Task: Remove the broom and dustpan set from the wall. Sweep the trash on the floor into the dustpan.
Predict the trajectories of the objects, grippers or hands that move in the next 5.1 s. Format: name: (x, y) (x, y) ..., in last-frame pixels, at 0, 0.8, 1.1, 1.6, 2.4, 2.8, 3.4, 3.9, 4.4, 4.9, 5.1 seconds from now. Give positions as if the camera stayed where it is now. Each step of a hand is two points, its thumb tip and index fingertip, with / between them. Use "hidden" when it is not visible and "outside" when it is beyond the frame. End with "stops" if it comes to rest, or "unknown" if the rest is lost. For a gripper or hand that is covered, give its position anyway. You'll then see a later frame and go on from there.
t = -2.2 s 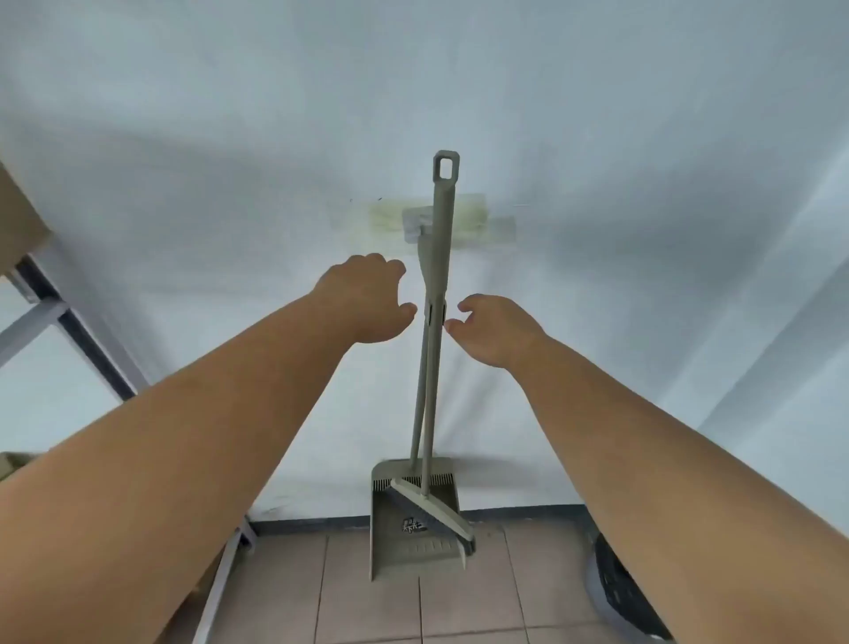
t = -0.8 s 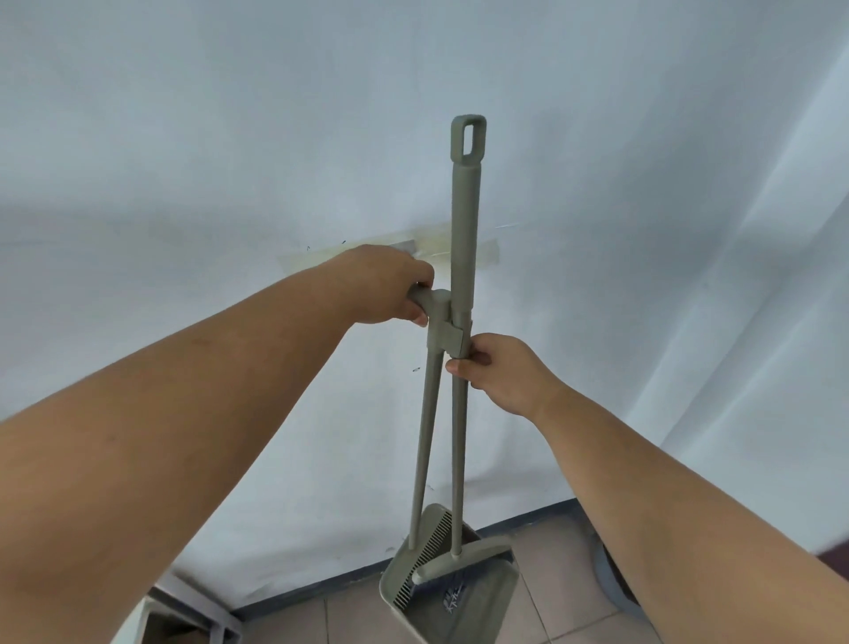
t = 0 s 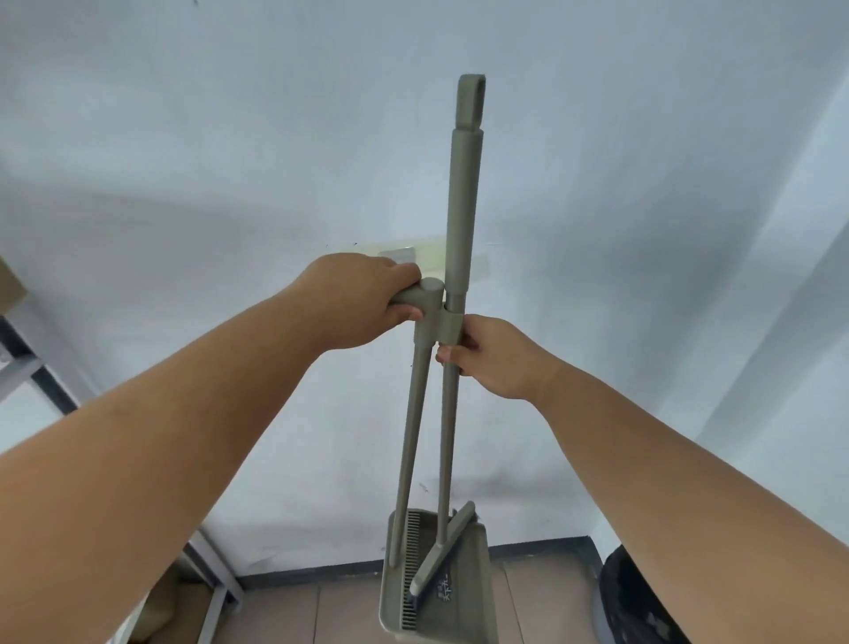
gray-green broom: (451, 359) (513, 337) (491, 341) (442, 355) (442, 399) (405, 484) outside outside outside outside outside
gray-green long-handled dustpan: (427, 574) (508, 600) (468, 595) (428, 592) (447, 630) outside outside outside outside outside outside
left hand: (421, 300)/(407, 284) (461, 303)/(440, 288) (430, 298)/(408, 289) (390, 303)/(365, 294) (362, 351)/(327, 344) (316, 452)/(273, 441) outside outside outside unknown
right hand: (438, 347)/(436, 350) (492, 323)/(493, 329) (477, 326)/(475, 330) (432, 336)/(428, 340) (421, 391)/(426, 402) (388, 484)/(396, 485) outside outside outside outside unknown

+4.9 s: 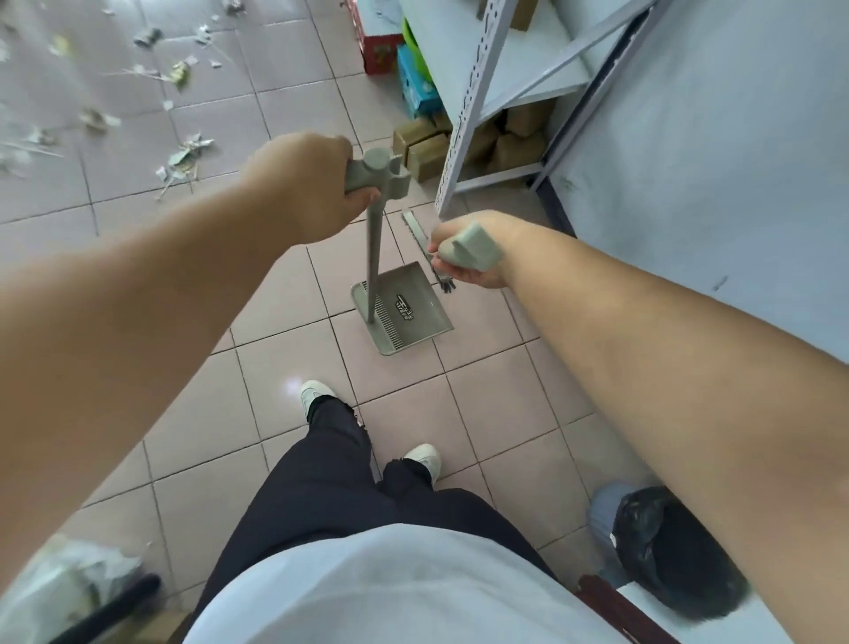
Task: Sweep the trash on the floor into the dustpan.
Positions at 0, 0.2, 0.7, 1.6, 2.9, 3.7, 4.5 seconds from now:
gray-green broom: (452, 250) (374, 210) (219, 130) (82, 4) (33, 17) (17, 44) outside
gray-green long-handled dustpan: (399, 307) (329, 263) (152, 171) (22, 33) outside outside outside
clump of paper scraps and sticks: (183, 159) (183, 159) (183, 159) (183, 159) (169, 158) (125, 195) (113, 197)
left hand: (369, 185)/(331, 180) (288, 151)/(245, 147) (83, 77)/(45, 76) outside outside outside outside
right hand: (429, 239)/(436, 237) (358, 207)/(358, 199) (201, 132)/(203, 123) (68, 9)/(77, 1) (31, 28)/(35, 22) (11, 51)/(16, 50) outside

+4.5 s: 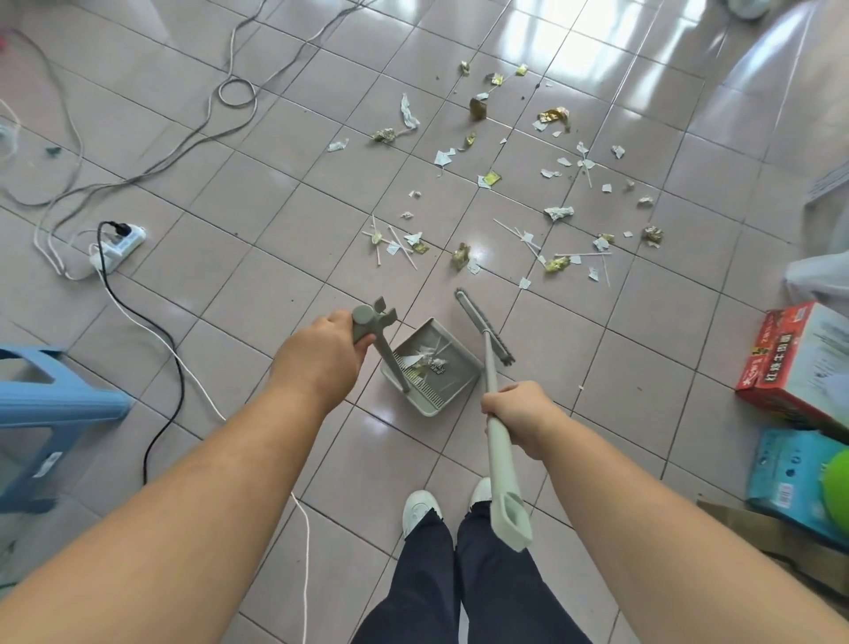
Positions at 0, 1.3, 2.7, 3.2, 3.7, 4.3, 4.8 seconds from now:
gray-green broom: (494, 405) (418, 217) (365, 246) (372, 213) (375, 244) (423, 213) (397, 217)
gray-green long-handled dustpan: (427, 367) (325, 198) (307, 175) (307, 175) (303, 174) (312, 161) (325, 154)
clump of paper scraps and sticks: (424, 361) (340, 274) hidden hidden hidden hidden hidden
crumpled olive-gold wrapper: (460, 256) (460, 256) (460, 256) (460, 256) (460, 256) (458, 247) (453, 233)
left hand: (368, 327)/(340, 321) (248, 158)/(220, 166) (243, 155)/(217, 164) (234, 161)/(209, 172) (224, 155)/(198, 165) (243, 135)/(222, 144) (270, 131)/(252, 140)
right hand: (484, 407)/(486, 408) (414, 217)/(418, 212) (359, 248)/(361, 250) (366, 209)/(367, 209) (373, 242)/(371, 243) (416, 217)/(423, 213) (396, 221)/(389, 217)

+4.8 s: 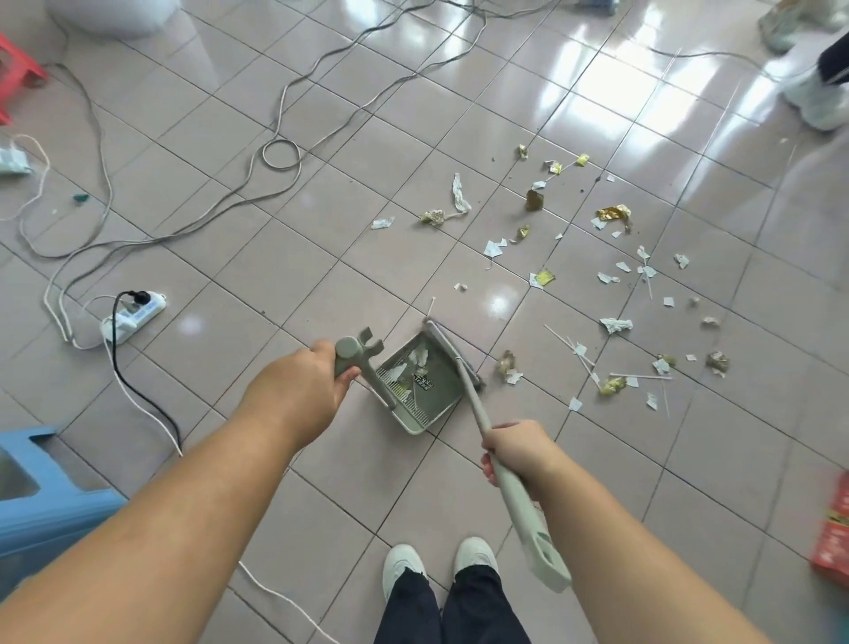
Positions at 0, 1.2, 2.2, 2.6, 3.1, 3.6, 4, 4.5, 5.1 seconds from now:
gray-green broom: (491, 441) (590, 428) (542, 428) (538, 429) (583, 422) (545, 412) (567, 400) (537, 304) (535, 248)
gray-green long-handled dustpan: (418, 381) (495, 336) (504, 327) (503, 327) (492, 315) (481, 325) (484, 324) (421, 286) (419, 246)
left hand: (354, 355)/(327, 353) (415, 310)/(395, 305) (427, 303)/(401, 300) (427, 300)/(402, 295) (413, 301)/(388, 294) (405, 297)/(383, 291) (397, 304)/(374, 299) (304, 251)/(282, 255) (312, 219)/(294, 226)
right hand: (488, 447)/(479, 439) (591, 441)/(585, 428) (541, 437)/(535, 434) (533, 446)/(533, 445) (580, 443)/(572, 432) (538, 417)/(538, 420) (565, 426)/(562, 419) (534, 316)/(528, 311) (533, 255)/(532, 257)

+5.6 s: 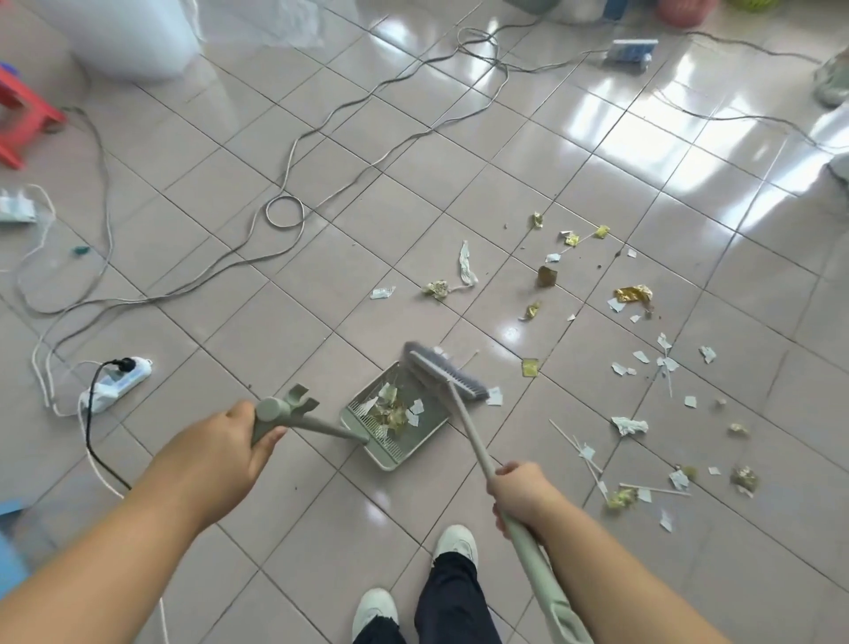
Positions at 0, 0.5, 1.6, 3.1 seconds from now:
gray-green broom: (492, 478) (506, 442) (436, 459) (536, 339)
gray-green long-handled dustpan: (393, 416) (384, 417) (392, 404) (470, 291)
torn white paper scrap: (452, 361) (392, 381) hidden hidden
small twisted gold wrapper: (531, 312) (531, 312) (531, 312) (483, 278)
left hand: (278, 416)/(252, 420) (273, 420)/(249, 422) (303, 395)/(274, 402) (435, 257)/(419, 255)
right hand: (497, 490)/(492, 481) (509, 453)/(503, 443) (431, 462)/(429, 463) (536, 340)/(530, 342)

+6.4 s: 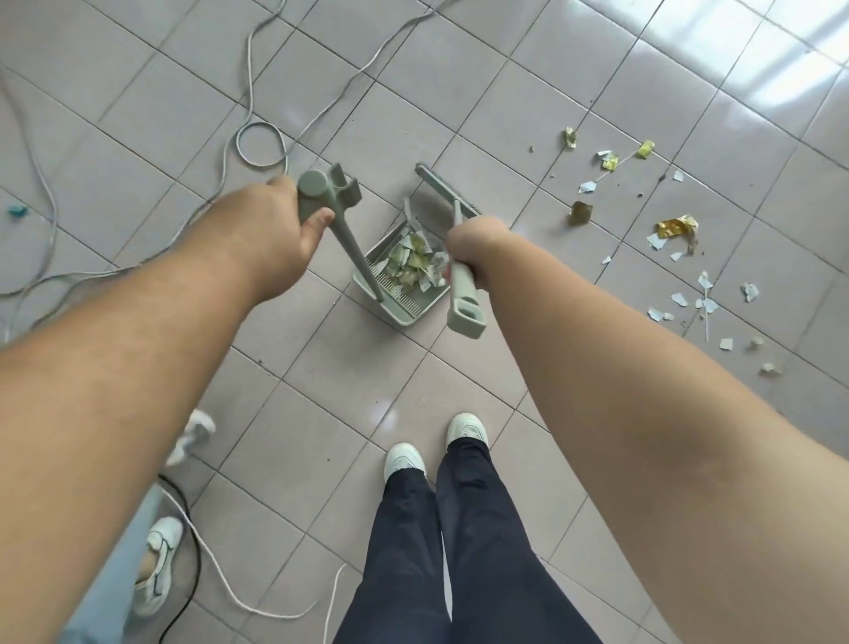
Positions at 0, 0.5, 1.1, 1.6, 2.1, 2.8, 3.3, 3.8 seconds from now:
gray-green broom: hidden (482, 248) (495, 344) (509, 336) (672, 299) (803, 167) (761, 137) (713, 185)
gray-green long-handled dustpan: (405, 272) (418, 273) (421, 286) (438, 289) (594, 231) (721, 133) (733, 85) (732, 80)
long twisted white tissue: hidden (419, 220) (431, 235) (456, 264) (646, 196) (791, 86) (801, 30) hidden
small yellow wrapper: (645, 149) (645, 149) (645, 149) (645, 149) (645, 149) (645, 149) (653, 142) (586, 174)
left hand: (324, 201)/(284, 199) (352, 215)/(311, 213) (339, 234)/(300, 228) (376, 236)/(336, 238) (553, 139)/(505, 139) (704, 19)/(651, 20) outside outside

